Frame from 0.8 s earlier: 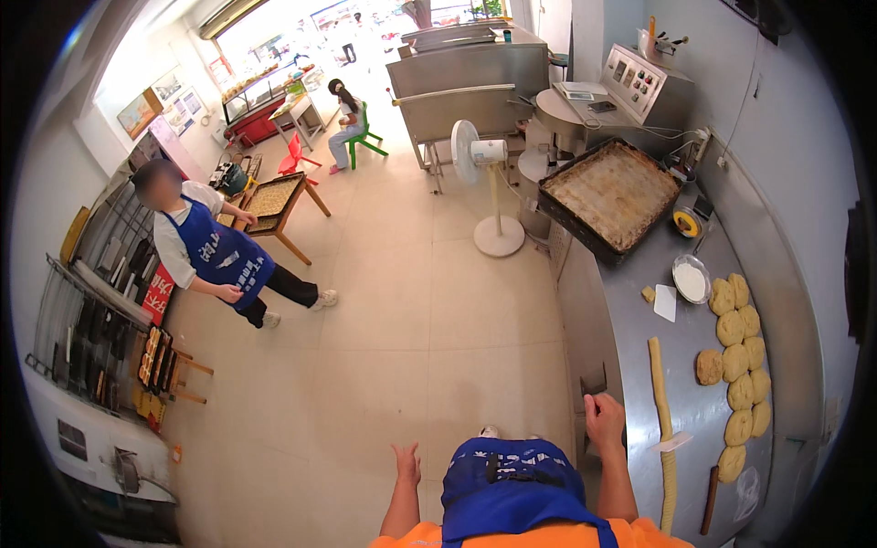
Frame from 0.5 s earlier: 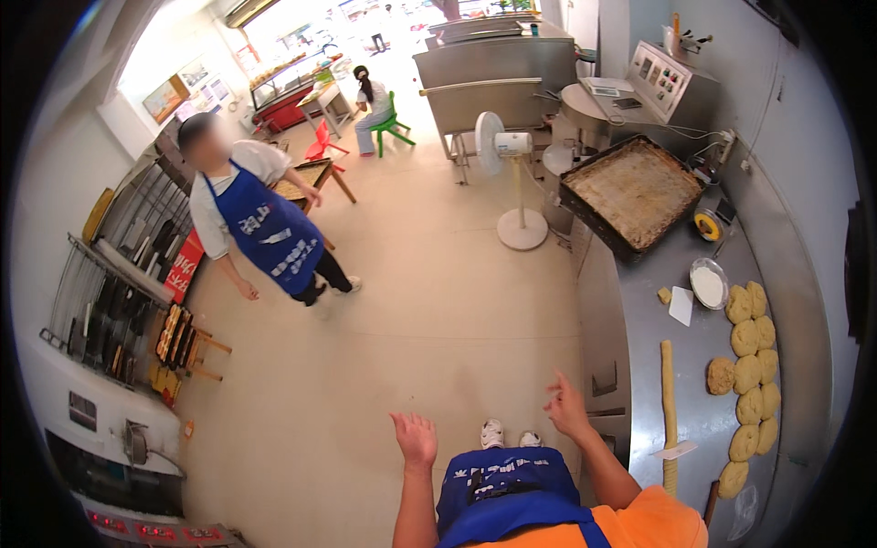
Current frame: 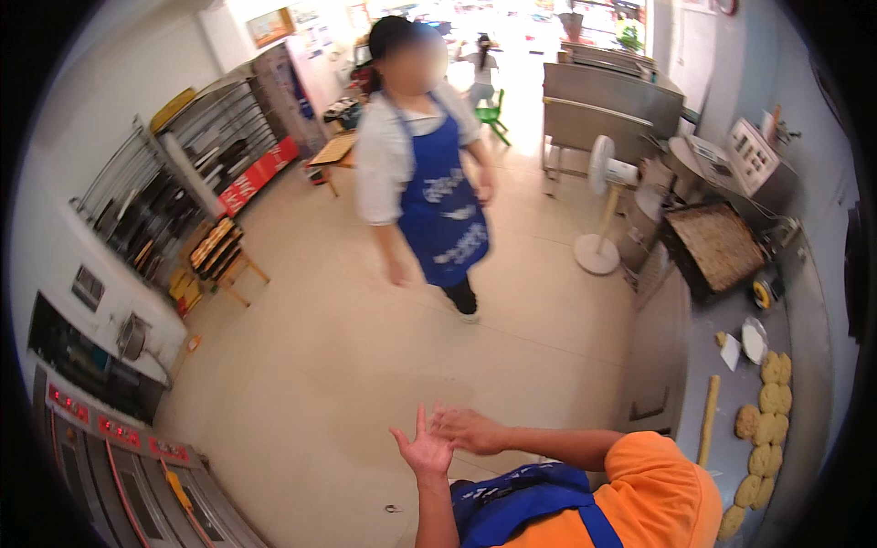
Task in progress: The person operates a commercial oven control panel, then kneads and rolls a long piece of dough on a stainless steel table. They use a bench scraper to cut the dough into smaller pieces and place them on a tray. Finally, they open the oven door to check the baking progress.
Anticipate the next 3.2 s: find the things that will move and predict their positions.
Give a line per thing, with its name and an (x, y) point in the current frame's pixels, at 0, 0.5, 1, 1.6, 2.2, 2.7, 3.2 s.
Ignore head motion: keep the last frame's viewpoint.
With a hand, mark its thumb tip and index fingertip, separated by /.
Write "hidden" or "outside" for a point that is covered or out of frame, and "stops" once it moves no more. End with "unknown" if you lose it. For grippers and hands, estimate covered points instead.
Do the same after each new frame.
steel oven door with window and red handle: (140, 501) (140, 501) (140, 501) (140, 501) (150, 512) (163, 509) (153, 513)
left hand: (388, 430)/(421, 404) (277, 516)/(284, 512) outside (269, 518)/(278, 531) (160, 538)/(155, 544) (179, 533)/(182, 539) (168, 542)/(170, 547)
right hand: (455, 445)/(439, 429) (476, 436)/(477, 433) (389, 404)/(392, 401) (238, 390)/(241, 391) (208, 385)/(211, 387) (218, 383)/(221, 385) (212, 374)/(214, 376)

